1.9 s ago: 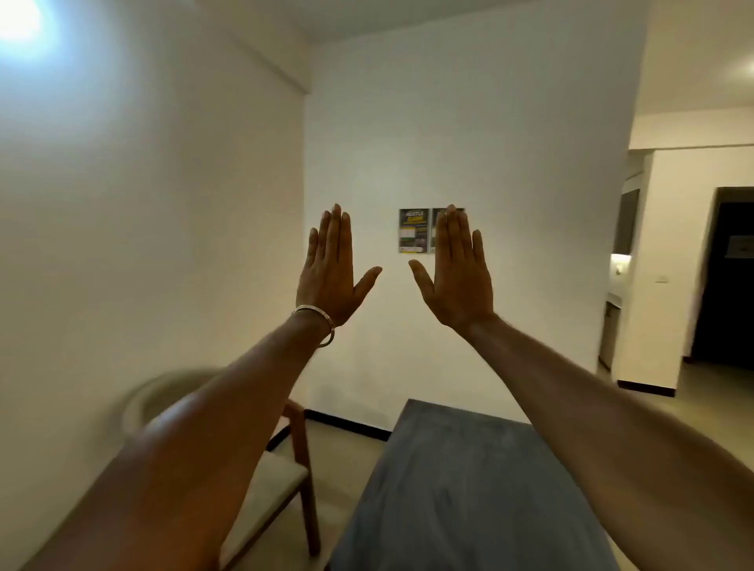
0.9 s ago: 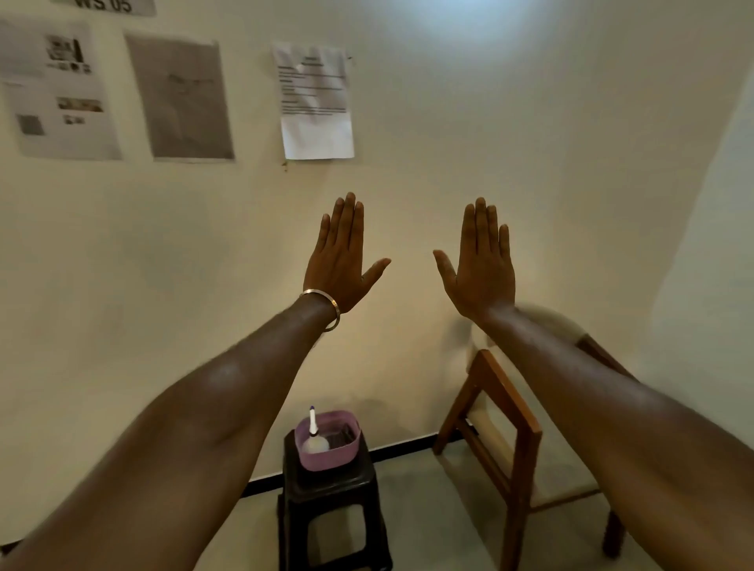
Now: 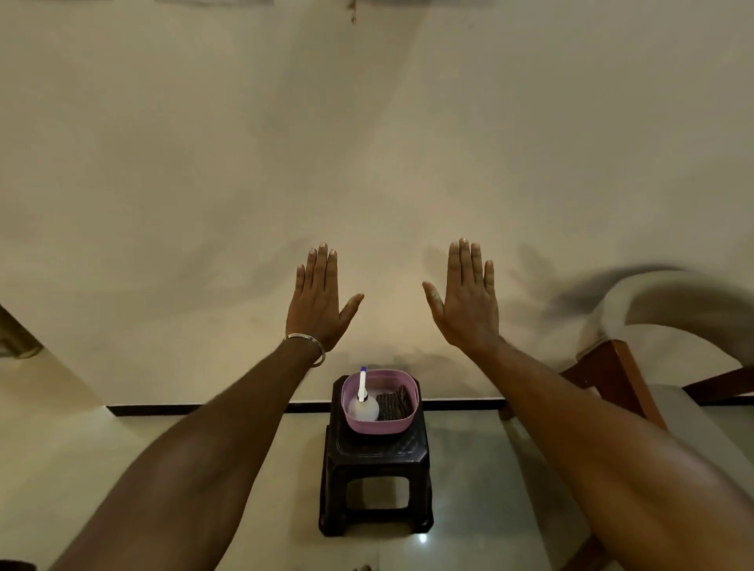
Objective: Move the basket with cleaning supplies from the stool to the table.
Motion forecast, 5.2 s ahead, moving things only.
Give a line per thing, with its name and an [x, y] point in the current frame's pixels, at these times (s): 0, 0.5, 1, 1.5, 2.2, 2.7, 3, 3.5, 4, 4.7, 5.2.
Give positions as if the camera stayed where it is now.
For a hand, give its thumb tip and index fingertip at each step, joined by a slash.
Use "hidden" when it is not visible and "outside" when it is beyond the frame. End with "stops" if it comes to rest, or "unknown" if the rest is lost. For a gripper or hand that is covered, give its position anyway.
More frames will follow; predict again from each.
pink plastic basket: [379, 401] [379, 401] [378, 401] [379, 407] [413, 380] [475, 404] [532, 478] outside hidden hidden hidden
white spray bottle with blue nozzle: [363, 400] [363, 400] [363, 400] [363, 400] [390, 371] [449, 392] [501, 464] outside hidden hidden hidden
dark checkered rag: [395, 404] [395, 404] [395, 404] [395, 404] [427, 385] [496, 420] [560, 510] outside hidden hidden hidden
left hand: [358, 292]/[329, 252] [337, 331]/[324, 315] [347, 384]/[337, 381] [351, 394]/[343, 387] [377, 361]/[374, 357] [437, 375]/[434, 370] [471, 445]/[474, 432] outside outside unknown
right hand: [429, 282]/[457, 247] [404, 331]/[426, 311] [406, 390]/[420, 381] [412, 402]/[416, 396] [456, 392]/[460, 384] [524, 447]/[527, 438] [607, 540]/[604, 536] outside unknown

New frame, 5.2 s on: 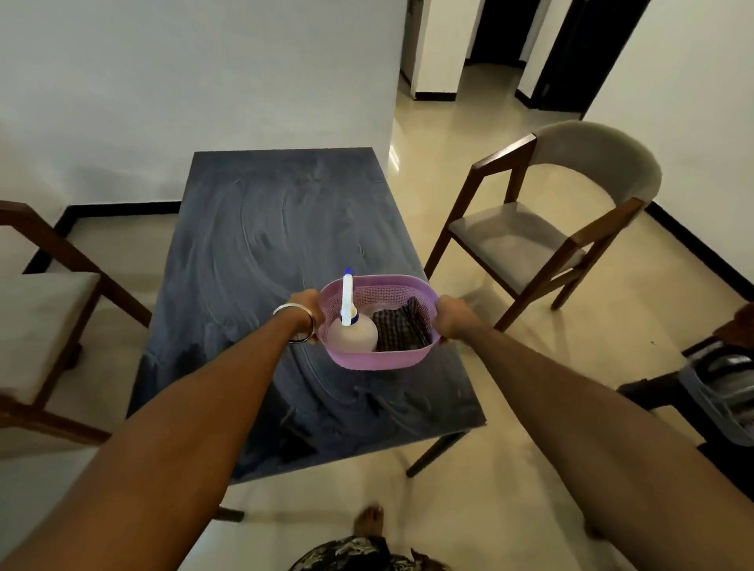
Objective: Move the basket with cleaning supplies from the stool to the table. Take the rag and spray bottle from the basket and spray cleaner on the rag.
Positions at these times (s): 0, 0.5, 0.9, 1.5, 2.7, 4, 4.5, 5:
pink plastic basket: [378, 321] [387, 269] [397, 248] [331, 217] [228, 218] stops
white spray bottle with blue nozzle: [350, 320] [367, 271] [386, 253] [326, 224] [228, 227] [234, 213] [234, 211] [233, 198]
dark checkered rag: [401, 326] [404, 271] [408, 246] [339, 212] [233, 210] [226, 233] [225, 224] [221, 181]
left hand: [327, 324]/[328, 316] [348, 273]/[346, 271] [366, 264]/[361, 261] [316, 238]/[300, 236] [224, 235]/[210, 243] [229, 210]/[219, 217] [230, 208]/[200, 220] [223, 191]/[194, 193]
right hand: [426, 326]/[429, 325] [424, 267]/[427, 267] [432, 237]/[432, 234] [349, 195]/[347, 197] [230, 193]/[227, 195] [230, 224]/[217, 218] [223, 224]/[226, 222] [224, 177]/[215, 176]

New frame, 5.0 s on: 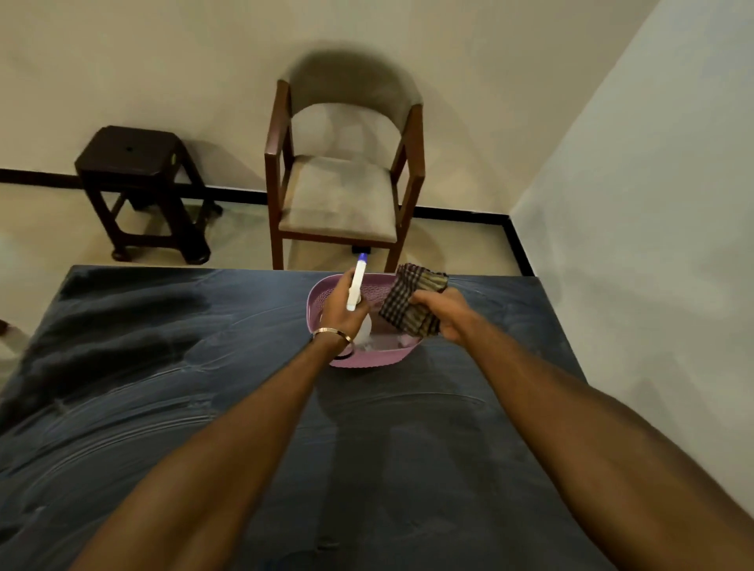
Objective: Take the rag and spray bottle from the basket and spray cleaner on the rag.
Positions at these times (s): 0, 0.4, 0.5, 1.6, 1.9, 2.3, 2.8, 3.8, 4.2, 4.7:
white spray bottle with blue nozzle: [357, 313] [404, 337] [415, 374] [402, 557] [380, 546] [372, 528] [375, 541] [340, 487] [345, 324] [352, 290]
dark checkered rag: [412, 299] [483, 302] [498, 315] [511, 405] [506, 414] [485, 438] [483, 428] [471, 410] [455, 369] [421, 325]
left hand: [367, 299]/[356, 268] [437, 312]/[441, 284] [448, 340]/[464, 324] [471, 527]/[471, 512] [439, 512]/[441, 503] [438, 492]/[434, 477] [459, 497]/[457, 501] [381, 452]/[376, 435] [378, 281]/[368, 263] [378, 260]/[358, 234]
right hand: [411, 301]/[414, 290] [487, 302]/[478, 297] [508, 315]/[495, 309] [532, 409]/[512, 394] [534, 416]/[501, 398] [508, 429]/[484, 419] [510, 418]/[477, 409] [504, 403]/[473, 388] [480, 359]/[457, 350] [439, 319]/[426, 315]

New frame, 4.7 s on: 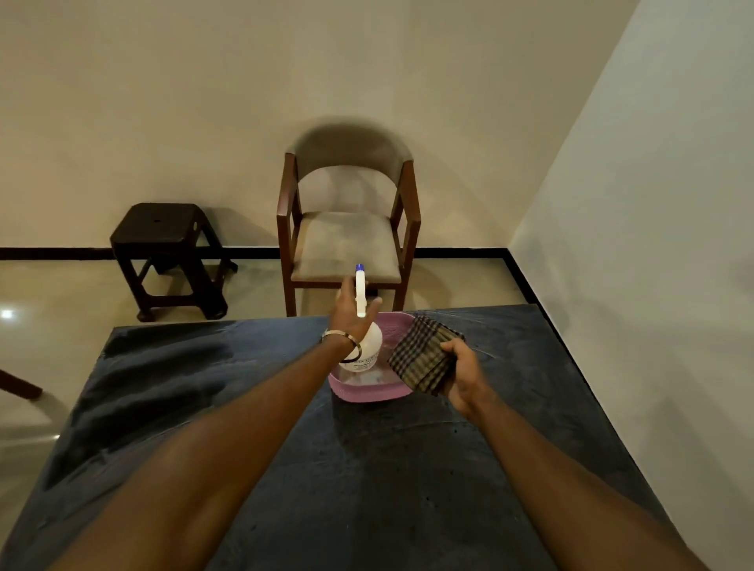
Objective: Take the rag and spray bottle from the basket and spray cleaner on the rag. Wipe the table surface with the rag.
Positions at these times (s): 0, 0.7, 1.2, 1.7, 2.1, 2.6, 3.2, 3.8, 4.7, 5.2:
white spray bottle with blue nozzle: [360, 328] [359, 356] [357, 356] stops
dark checkered rag: [424, 354] [425, 371] [427, 382] [406, 484] outside outside outside outside outside outside
left hand: [380, 300]/[362, 279] [376, 339]/[351, 314] [362, 362]/[346, 324] [287, 488]/[274, 446] outside outside outside outside outside outside
right hand: [439, 348]/[428, 345] [442, 363]/[431, 362] [442, 376]/[433, 372] [423, 467]/[407, 456] [318, 568]/[311, 557] outside outside outside outside outside

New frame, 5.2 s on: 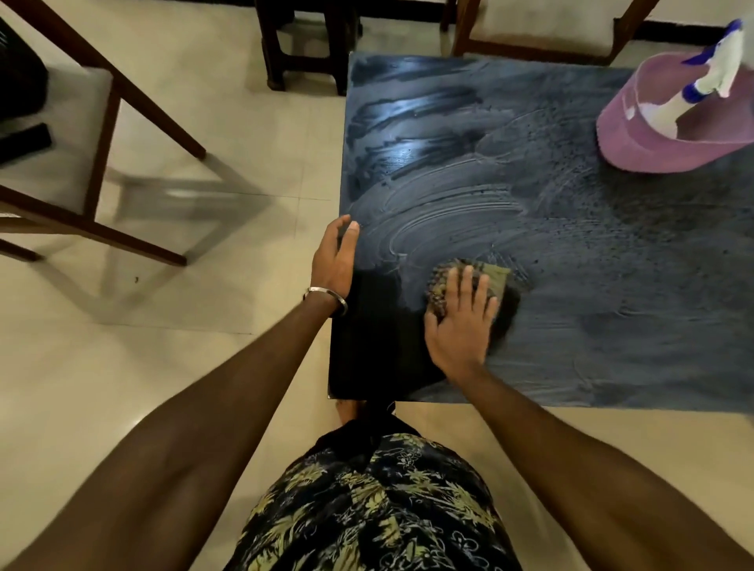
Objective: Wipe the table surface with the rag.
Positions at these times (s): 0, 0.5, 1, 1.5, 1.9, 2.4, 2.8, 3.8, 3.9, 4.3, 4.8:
dark checkered rag: [468, 294] [396, 350] [348, 320] [357, 273] [363, 208] [371, 105] [369, 124] [385, 171] [385, 195] [445, 291] [439, 310]
left hand: [354, 226]/[353, 221] [338, 209]/[338, 203] [328, 202]/[331, 198] [324, 177]/[330, 176] [325, 152]/[330, 151] [334, 77]/[334, 77] [328, 68]/[329, 67] [348, 95]/[346, 97] [346, 108]/[345, 109] [368, 183]/[360, 172] [427, 210]/[411, 197]
right hand: [429, 314]/[455, 273] [398, 395]/[381, 346] [344, 364]/[325, 319] [344, 312]/[340, 267] [349, 243]/[347, 203] [351, 133]/[358, 95] [347, 149]/[352, 111] [365, 200]/[373, 159] [365, 223]/[374, 183] [422, 319]/[434, 276] [412, 346]/[422, 294]

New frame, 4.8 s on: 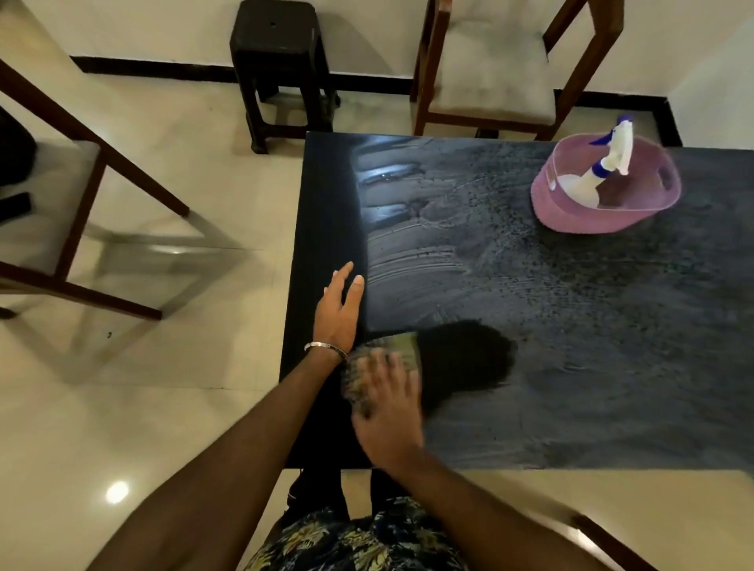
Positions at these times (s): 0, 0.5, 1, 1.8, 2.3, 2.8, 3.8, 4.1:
dark checkered rag: [383, 371] [537, 412] [371, 438] [404, 362] [411, 303] [495, 210] [360, 199] [360, 163]
left hand: [359, 278]/[350, 263] [390, 308]/[379, 289] [378, 319]/[370, 300] [402, 281]/[385, 259] [398, 253]/[382, 230] [380, 225]/[364, 206] [345, 149]/[330, 133] [339, 137]/[324, 122]
right hand: [356, 409]/[366, 356] [507, 434]/[527, 389] [358, 492]/[351, 435] [395, 404]/[387, 359] [391, 335]/[392, 295] [475, 227]/[492, 197] [353, 228]/[344, 195] [344, 192]/[340, 163]

